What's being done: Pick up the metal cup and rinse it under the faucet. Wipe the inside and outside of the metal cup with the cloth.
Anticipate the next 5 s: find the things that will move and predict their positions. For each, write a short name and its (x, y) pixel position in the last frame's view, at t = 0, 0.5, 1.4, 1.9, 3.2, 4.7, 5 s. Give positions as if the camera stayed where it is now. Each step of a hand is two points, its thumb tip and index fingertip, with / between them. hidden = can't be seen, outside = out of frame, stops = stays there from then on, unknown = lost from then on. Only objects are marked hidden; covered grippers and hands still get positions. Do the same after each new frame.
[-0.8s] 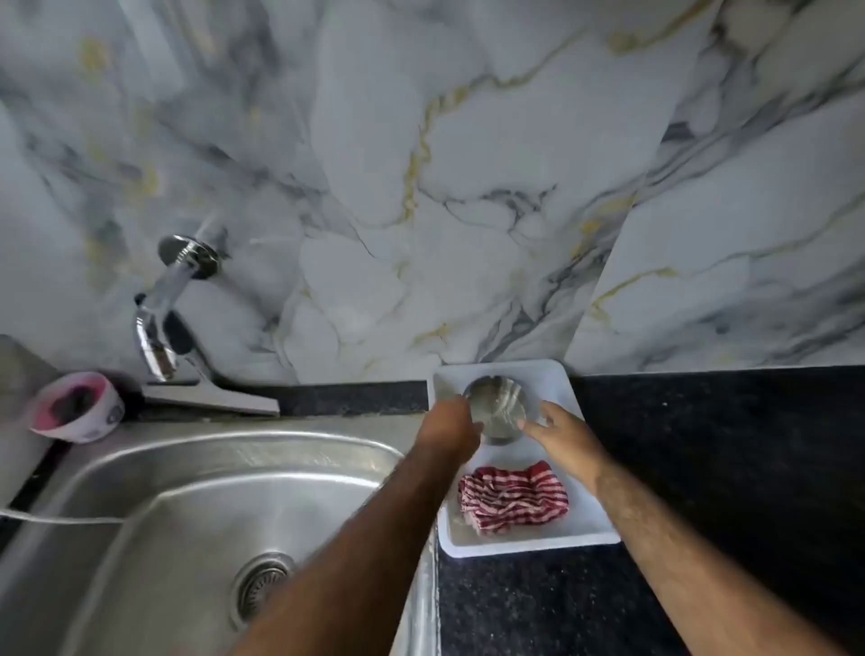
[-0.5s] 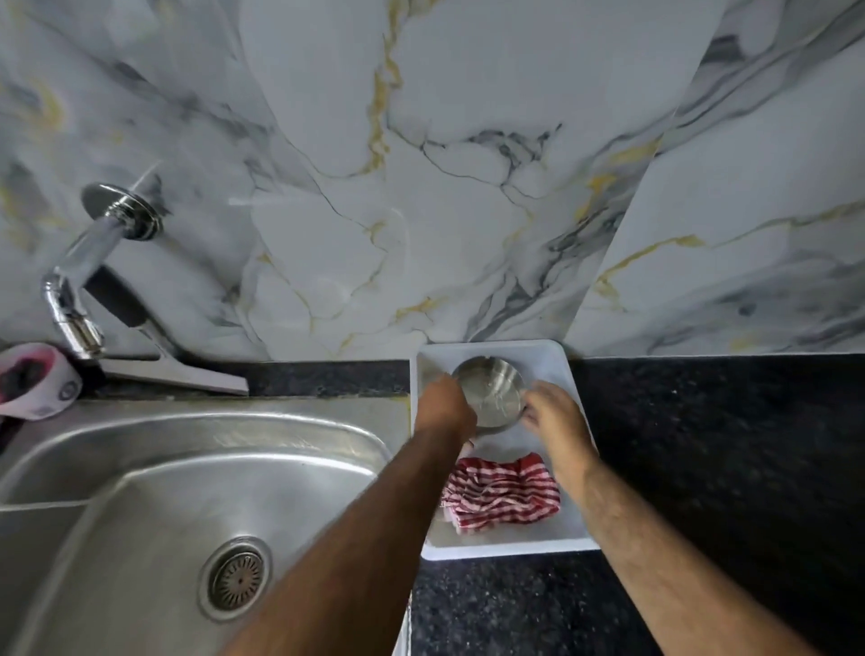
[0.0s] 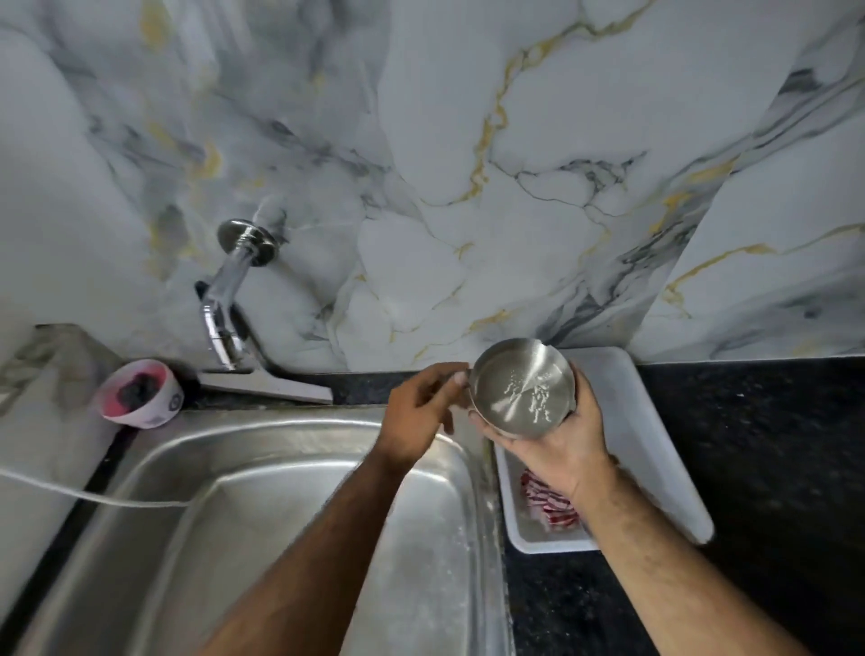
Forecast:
small round metal cup: (522, 388) (349, 392) (261, 397) (254, 462) (631, 388) (371, 405) (372, 406)
red and white striped cloth: (547, 502) (547, 502) (547, 502) (547, 502) (604, 492) (382, 387) (374, 388)
left hand: (461, 377)/(465, 374) (253, 314)/(233, 344) (256, 335)/(238, 350) (255, 324)/(224, 357) (595, 501)/(611, 473) (345, 412)/(361, 400) (350, 383)/(358, 390)
right hand: (556, 358)/(499, 364) (370, 359)/(335, 370) (274, 356)/(225, 376) (230, 425)/(238, 416) (679, 357)/(593, 368) (376, 357)/(346, 368) (377, 355)/(342, 364)

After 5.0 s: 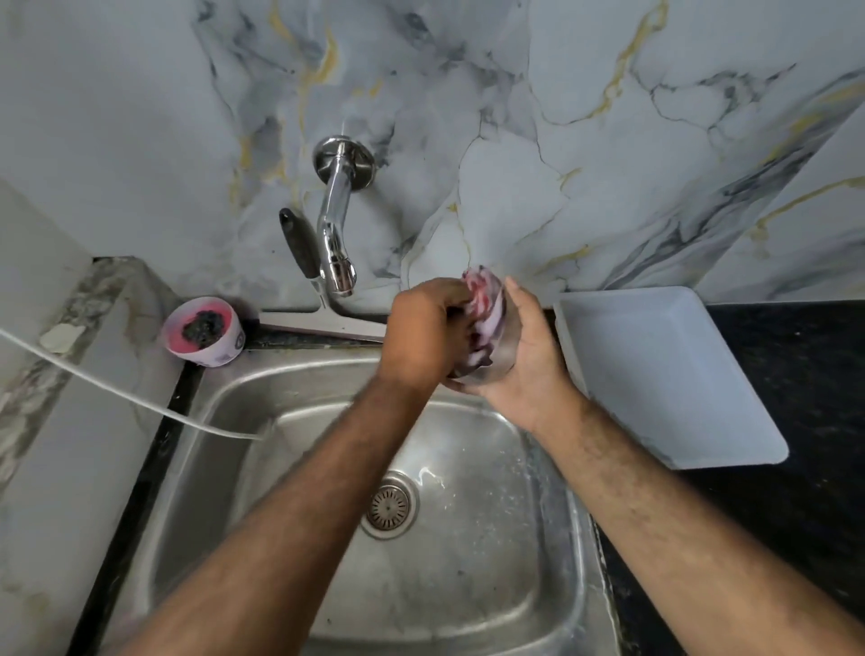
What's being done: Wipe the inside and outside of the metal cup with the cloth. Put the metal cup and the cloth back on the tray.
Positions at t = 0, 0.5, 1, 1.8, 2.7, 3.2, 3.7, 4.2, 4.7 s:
small round metal cup: (492, 334) (518, 320) (503, 336) (484, 337) (489, 354) (499, 342) (515, 351) (622, 299) (625, 338)
red and white striped cloth: (480, 319) (482, 302) (462, 301) (527, 326) (443, 385) (488, 354) (502, 398) (576, 317) (525, 380)
left hand: (471, 310)/(478, 318) (467, 298)/(476, 303) (455, 272)/(473, 269) (502, 368)/(509, 339) (430, 361)/(442, 342) (462, 372)/(492, 379) (521, 390)/(532, 387) (544, 313)/(556, 295) (501, 381)/(489, 344)
right hand: (499, 282)/(459, 292) (551, 273)/(500, 285) (560, 302)/(532, 318) (514, 311)/(483, 320) (551, 298)/(497, 324) (490, 308)/(462, 321) (523, 311)/(490, 310) (662, 261)/(605, 269) (665, 312)/(635, 322)

